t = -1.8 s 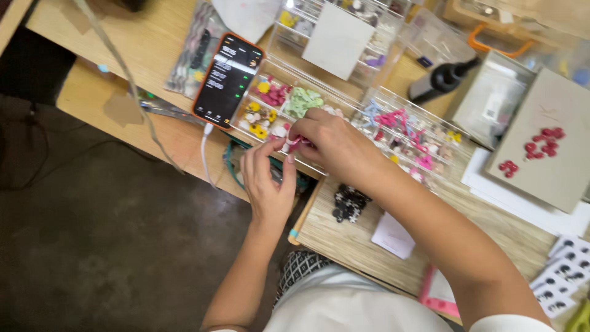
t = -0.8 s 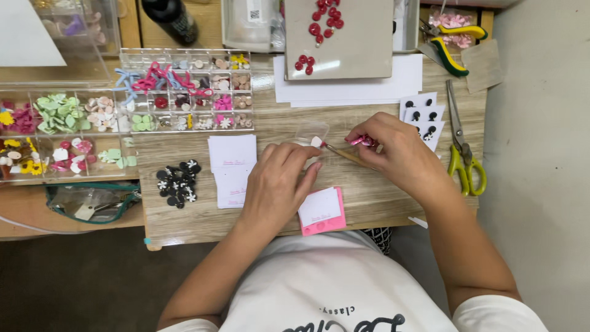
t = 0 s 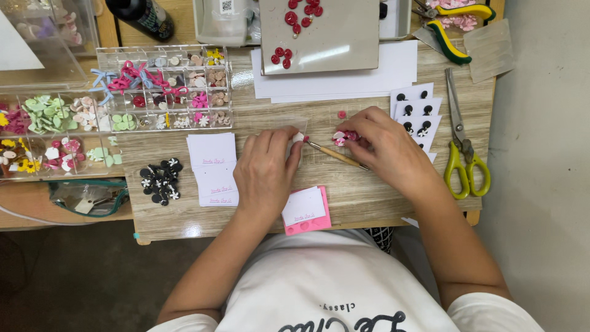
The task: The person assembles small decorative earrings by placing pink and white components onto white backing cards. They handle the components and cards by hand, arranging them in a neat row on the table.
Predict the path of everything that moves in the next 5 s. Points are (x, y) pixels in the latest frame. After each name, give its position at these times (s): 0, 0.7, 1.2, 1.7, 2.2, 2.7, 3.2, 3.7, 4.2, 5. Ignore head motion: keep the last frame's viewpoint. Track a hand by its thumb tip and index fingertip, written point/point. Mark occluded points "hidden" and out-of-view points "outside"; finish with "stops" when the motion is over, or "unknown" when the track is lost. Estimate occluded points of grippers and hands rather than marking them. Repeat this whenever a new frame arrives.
pink and white dangle earring: hidden hidden hidden hidden (353, 127) (348, 180) (329, 222) (323, 216) (320, 215) (316, 215)
left hand: (297, 142)/(294, 131) (325, 161)/(326, 156) (334, 165)/(327, 161) (325, 156)/(324, 149) (300, 217)/(293, 189) (293, 224)/(287, 192) (299, 223)/(292, 197) (291, 214)/(294, 201) (292, 215)/(294, 204) (294, 220)/(285, 213)
right hand: (346, 142)/(341, 130) (367, 134)/(369, 126) (370, 145)/(372, 140) (352, 135)/(358, 129) (362, 123)/(362, 121) (352, 178)/(355, 175) (334, 221)/(334, 217) (330, 218)/(329, 213) (322, 217)/(318, 216) (318, 212)/(320, 210)

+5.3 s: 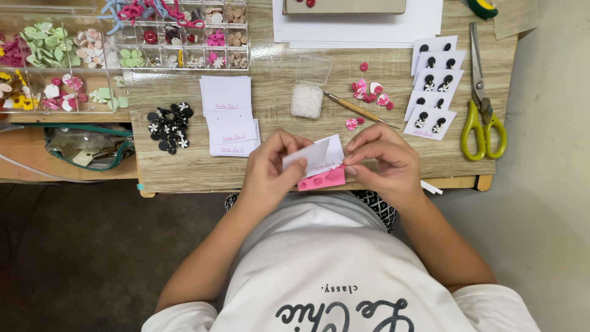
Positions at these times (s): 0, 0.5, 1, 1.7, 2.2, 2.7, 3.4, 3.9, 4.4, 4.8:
pink and white dangle earring: (343, 167) (327, 164) (318, 156) (283, 133) (279, 123) (288, 128) hidden hidden (312, 146) (308, 144)
white earring backing card: (315, 157) (315, 151) (311, 154) (278, 136) (277, 130) (284, 133) (307, 141) (305, 142) stops
left hand: (303, 160)/(292, 159) (311, 152)/(312, 133) (309, 158)/(313, 142) (278, 127)/(277, 121) (259, 109)/(277, 106) (290, 128)/(284, 117) (313, 139)/(312, 129) (310, 140)/(309, 131) (308, 143)/(304, 133) (305, 142)/(301, 134)
right hand: (345, 166)/(348, 160) (336, 159)/(337, 152) (325, 149)/(336, 138) (313, 100)/(314, 96) (308, 94)/(312, 93) (312, 95)/(314, 93) (324, 122)/(322, 123) (320, 127)/(319, 128) (319, 134)/(318, 134) (315, 134)/(313, 133)

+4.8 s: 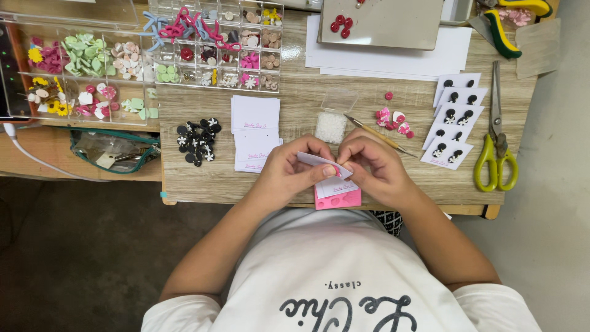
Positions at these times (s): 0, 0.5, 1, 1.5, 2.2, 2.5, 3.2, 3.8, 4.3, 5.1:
pink and white dangle earring: (336, 172) (337, 167) (352, 152) (378, 136) (370, 131) (365, 130) (371, 133) (356, 139) (343, 145) (304, 142)
pink and white dangle earring: hidden hidden hidden hidden hidden (389, 115) (363, 151) (353, 147) (321, 141) (282, 139)
white earring backing card: (324, 164) (326, 162) (341, 146) (367, 133) (359, 129) (353, 128) (359, 132) (355, 143) (331, 143) (292, 141)
left hand: (333, 170)/(329, 161) (336, 166)/(331, 157) (350, 149)/(346, 140) (357, 126)/(366, 117) (345, 123)/(356, 112) (339, 124)/(350, 110) (341, 129)/(354, 113) (344, 140)/(361, 114) (319, 138)/(330, 122) (271, 131)/(289, 121)
right hand: (343, 164)/(341, 161) (343, 162)/(341, 160) (396, 133)/(394, 125) (416, 125)/(415, 121) (419, 116)/(419, 116) (388, 118)/(390, 109) (371, 152)/(373, 146) (357, 140)/(361, 132) (370, 126)/(367, 119) (335, 127)/(338, 125)

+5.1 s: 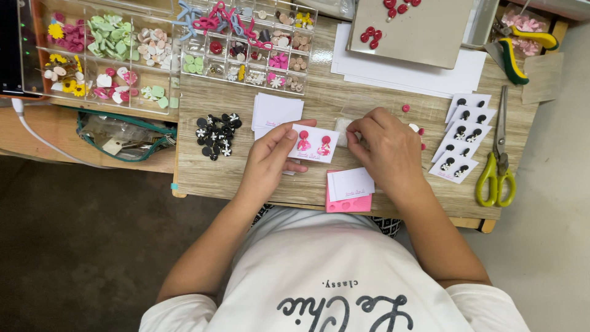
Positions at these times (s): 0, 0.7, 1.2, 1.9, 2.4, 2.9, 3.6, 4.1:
pink and white dangle earring: (324, 146) (322, 146) (323, 148) (332, 153) (368, 169) (402, 185) (397, 197) (392, 199)
pink and white dangle earring: (303, 141) (301, 141) (303, 143) (313, 145) (349, 157) (383, 177) (382, 180) (378, 181)
white earring backing card: (313, 144) (311, 144) (312, 146) (323, 150) (360, 161) (392, 178) (391, 187) (386, 188)
left hand: (294, 132)/(310, 123) (293, 134)/(309, 128) (303, 142)/(311, 126) (317, 148)/(323, 133) (351, 157)/(355, 145) (380, 176)/(382, 167) (381, 175)/(381, 163) (375, 176)/(375, 166)
right hand: (352, 134)/(355, 132) (349, 133)/(352, 132) (349, 132)/(351, 132) (355, 139)/(360, 136) (383, 149)/(386, 146) (397, 167)/(392, 164) (394, 177)/(394, 172) (388, 175)/(389, 172)

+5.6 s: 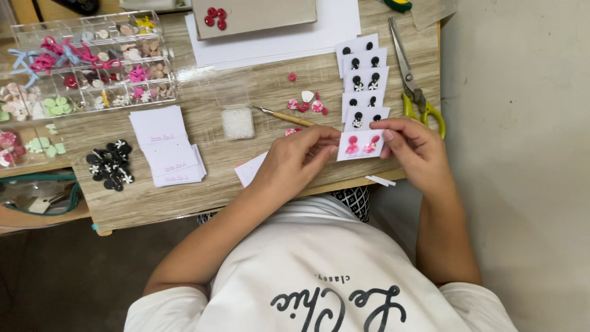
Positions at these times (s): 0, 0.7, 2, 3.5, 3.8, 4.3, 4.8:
pink and white dangle earring: (372, 144) (375, 133) (355, 147) stops
pink and white dangle earring: (352, 145) (357, 134) (338, 148) stops
white earring backing card: (251, 171) (251, 171) (254, 177) (254, 179) stops
left hand: (336, 151)/(339, 135) (342, 144)/(345, 135) (241, 202)/(234, 169) (247, 195)/(233, 174) (246, 197)/(235, 183) (245, 199)/(233, 183) (247, 199)/(243, 188)
right hand: (387, 132)/(376, 126) (390, 123)/(385, 115) (270, 183)/(262, 157) (261, 194)/(261, 172) (265, 189)/(260, 162) (259, 194)/(251, 160) (261, 194)/(253, 159)

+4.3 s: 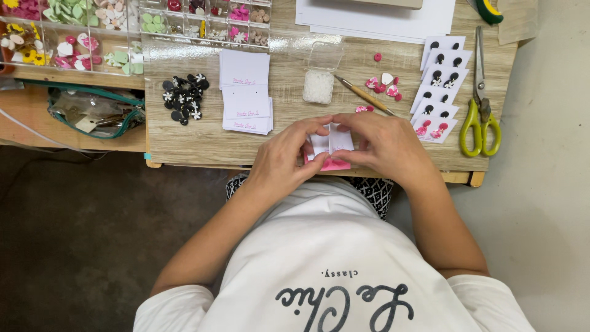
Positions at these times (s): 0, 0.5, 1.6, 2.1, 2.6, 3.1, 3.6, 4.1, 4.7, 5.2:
pink and white dangle earring: hidden hidden hidden hidden (376, 80) (376, 80) (388, 75) (382, 87) (360, 103) (350, 106)
white earring backing card: (337, 139) (340, 140) (341, 138) (334, 140) (338, 124) (339, 93) (348, 87) (350, 87) (360, 96) (351, 98)
left hand: (325, 154)/(324, 133) (330, 153)/(331, 140) (332, 150)/(327, 143) (329, 157)/(312, 145) (322, 131)/(320, 124) (319, 99)/(317, 87) (327, 93)/(324, 83) (331, 92)/(330, 82) (351, 102)/(360, 87) (341, 104)/(354, 86)
right hand: (331, 155)/(333, 120) (335, 156)/(335, 120) (336, 159)/(335, 121) (339, 137)/(336, 129) (377, 92)/(379, 83) (380, 91)/(389, 77) (390, 85)/(388, 81) (389, 94)/(391, 80) (368, 102)/(365, 99) (359, 104)/(359, 99)

